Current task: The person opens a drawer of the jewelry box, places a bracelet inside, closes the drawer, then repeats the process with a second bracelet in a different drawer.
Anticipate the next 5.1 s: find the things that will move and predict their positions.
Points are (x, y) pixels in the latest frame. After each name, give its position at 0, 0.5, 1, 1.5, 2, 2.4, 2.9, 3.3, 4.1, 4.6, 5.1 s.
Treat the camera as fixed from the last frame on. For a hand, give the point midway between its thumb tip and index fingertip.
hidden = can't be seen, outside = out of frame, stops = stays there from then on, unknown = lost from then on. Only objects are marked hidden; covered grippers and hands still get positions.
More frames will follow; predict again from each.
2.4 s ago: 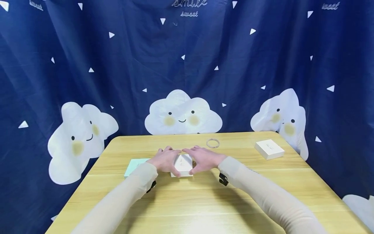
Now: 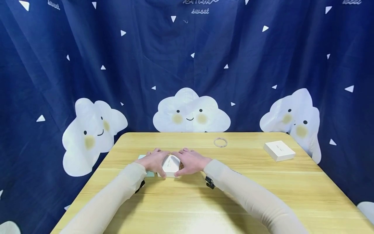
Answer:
left hand: (168, 167) (169, 167) (175, 163) (177, 155) (181, 156) stops
right hand: (171, 165) (171, 165) (174, 164) (183, 163) unknown

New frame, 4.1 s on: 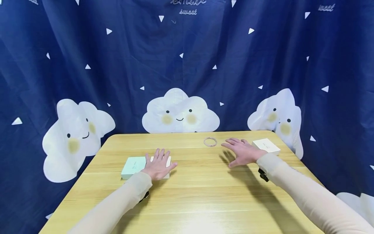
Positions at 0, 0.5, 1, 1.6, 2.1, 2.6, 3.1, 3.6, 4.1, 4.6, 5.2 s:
right hand: (225, 156) (234, 152) (238, 150) (245, 149) (251, 149) (259, 149) (262, 147) (260, 148) stops

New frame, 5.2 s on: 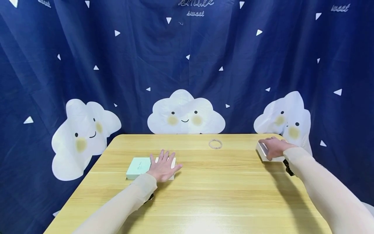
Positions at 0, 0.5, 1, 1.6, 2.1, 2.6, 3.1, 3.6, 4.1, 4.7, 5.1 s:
white jewelry box with pink drawer: (269, 151) (266, 150) (262, 150) (252, 151) (245, 152) (239, 153) (233, 155) (227, 156) (223, 157) (216, 158) (211, 159)
right hand: (264, 150) (260, 150) (255, 151) (245, 152) (237, 153) (230, 155) (225, 156) (219, 158) (214, 159) (207, 160) (202, 161)

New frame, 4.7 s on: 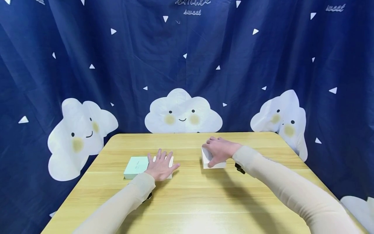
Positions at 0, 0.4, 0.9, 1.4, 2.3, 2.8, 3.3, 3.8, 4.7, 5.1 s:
white jewelry box with pink drawer: (214, 157) (209, 158) (204, 159) (201, 161) (198, 163) stops
left hand: (174, 158) (174, 158) (174, 158) (174, 159) (175, 158) (175, 158) (175, 158) (186, 154) (204, 154) (203, 154)
right hand: (205, 158) (200, 159) (195, 160) (192, 162) (189, 166) (190, 165) (197, 163) (205, 162) (211, 164) (212, 165)

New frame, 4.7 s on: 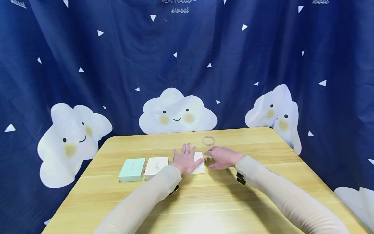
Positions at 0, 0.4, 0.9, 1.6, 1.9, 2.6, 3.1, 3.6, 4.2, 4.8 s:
right hand: (206, 162) (206, 164) (206, 165) (204, 164) (203, 163) (206, 163) (207, 163) (208, 163) (211, 162) (214, 162)

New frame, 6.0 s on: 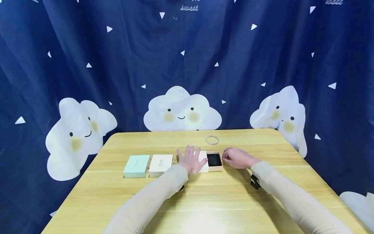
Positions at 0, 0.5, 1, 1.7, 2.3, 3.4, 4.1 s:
right hand: (223, 162) (220, 153) (214, 146) (210, 141) stops

